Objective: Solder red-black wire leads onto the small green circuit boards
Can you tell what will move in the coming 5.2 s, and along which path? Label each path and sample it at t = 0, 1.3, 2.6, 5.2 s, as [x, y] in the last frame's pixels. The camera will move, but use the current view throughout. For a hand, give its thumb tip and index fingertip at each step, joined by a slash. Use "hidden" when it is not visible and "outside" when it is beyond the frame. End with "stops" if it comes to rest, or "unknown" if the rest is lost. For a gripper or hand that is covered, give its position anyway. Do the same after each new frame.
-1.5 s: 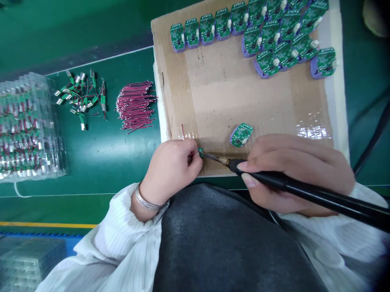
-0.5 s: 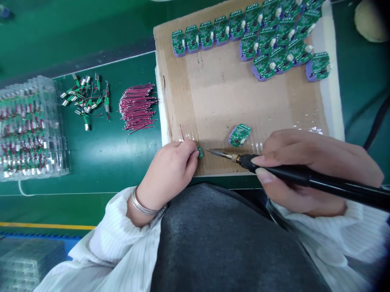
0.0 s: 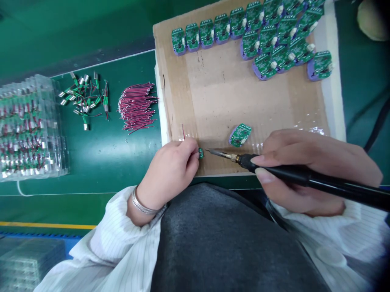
black soldering iron: [300, 177] [285, 176] [298, 173] [290, 169]
green circuit board on purple base: [200, 153] [200, 154] [200, 154] outside
left hand: [194, 155]/[196, 157] [193, 156]/[195, 159] [193, 155]/[195, 158] [155, 144]/[162, 144]
right hand: [258, 167]/[254, 169] [246, 165]/[244, 170] [257, 166]/[253, 171] [234, 155]/[229, 147]

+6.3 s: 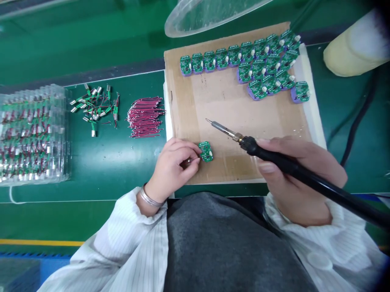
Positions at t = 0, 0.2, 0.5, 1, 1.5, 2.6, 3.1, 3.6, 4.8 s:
black soldering iron: [289, 169] [290, 168] [289, 170] [284, 180] [280, 179] hidden hidden [288, 182] [229, 163]
red-black wire lead: [191, 160] [192, 159] [192, 160] [192, 159] [192, 159] [193, 159] [192, 159] [192, 159] [196, 141]
left hand: [199, 158]/[198, 163] [199, 157]/[198, 163] [198, 157]/[198, 163] [197, 157]/[199, 163] [197, 157]/[198, 163] [197, 157]/[198, 163] [197, 156]/[198, 163] [197, 157]/[199, 163] [87, 136]/[93, 134]

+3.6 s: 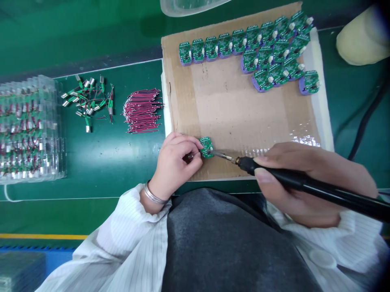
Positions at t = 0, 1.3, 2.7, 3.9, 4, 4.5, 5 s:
black soldering iron: [299, 181] [231, 159] [282, 153] [283, 154] [286, 153] [271, 160] [277, 157]
red-black wire lead: [193, 156] [196, 136] [204, 131] stops
small metal connector with wires: hidden hidden [219, 165] [213, 153] [212, 153] [206, 156] [205, 157]
left hand: [198, 153]/[199, 159] [80, 132]/[87, 129] [223, 167]/[217, 175] [216, 156]/[217, 163] [214, 155]/[216, 164] [211, 159]/[212, 161] [212, 156]/[211, 163]
right hand: [254, 168]/[257, 165] [218, 156]/[209, 151] [225, 165]/[245, 148] [223, 152]/[246, 143] [223, 155]/[248, 141] [217, 152]/[231, 151] [217, 156]/[234, 144]

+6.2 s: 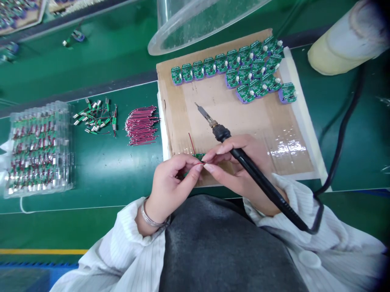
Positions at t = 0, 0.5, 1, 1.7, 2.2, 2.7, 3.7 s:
black soldering iron: [250, 165] [253, 165] [253, 166] [254, 163] [252, 166] [225, 171] hidden
small metal connector with wires: [185, 171] [183, 174] [182, 174] [182, 169] [183, 172] [177, 169] [192, 169]
left hand: [201, 167]/[201, 170] [201, 168]/[202, 176] [199, 165]/[201, 169] [196, 162]/[199, 165] [201, 164]/[201, 169] [192, 164]/[193, 167] [198, 164]/[197, 169]
right hand: [207, 168]/[217, 159] [210, 164]/[223, 157] [206, 163]/[220, 151] [208, 166]/[223, 149] [206, 163]/[219, 153] [210, 165]/[206, 160] unknown

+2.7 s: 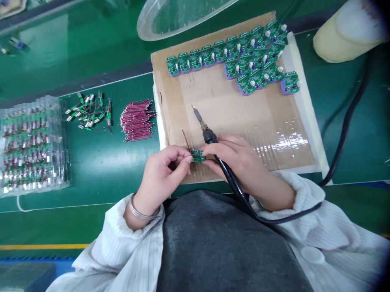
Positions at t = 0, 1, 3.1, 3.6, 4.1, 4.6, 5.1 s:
black soldering iron: [224, 166] hidden [287, 179] [287, 179] [287, 179] [288, 179] [284, 178]
small metal connector with wires: [174, 165] [190, 165] [190, 166] [187, 162] hidden hidden hidden

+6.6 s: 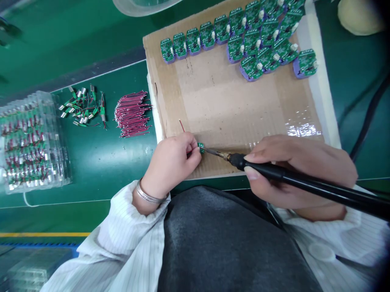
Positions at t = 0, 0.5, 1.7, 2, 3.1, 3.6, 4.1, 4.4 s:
black soldering iron: [289, 177] [294, 177] [287, 180] [302, 169] [338, 155] [360, 154] [313, 155] [226, 157]
green circuit board on purple base: [200, 148] [200, 148] [200, 147] [200, 147] [105, 73] outside stops
green circuit board on purple base: [167, 50] [167, 50] [167, 50] [167, 50] [167, 50] [180, 104] [194, 159] [188, 159]
green circuit board on purple base: [180, 45] [180, 45] [180, 45] [180, 45] [180, 45] [178, 47] [207, 142] [206, 143]
left hand: [195, 150]/[195, 154] [196, 150]/[195, 154] [194, 150]/[194, 154] [194, 150]/[194, 154] [85, 71]/[97, 67] [183, 70]/[177, 41] [202, 164]/[201, 135] [198, 167]/[196, 145]
right hand: [249, 167]/[249, 164] [255, 169]/[252, 166] [248, 169]/[250, 167] [260, 163]/[260, 157] [282, 142]/[292, 137] [293, 142]/[326, 128] [248, 146]/[242, 136] [211, 151]/[205, 143]

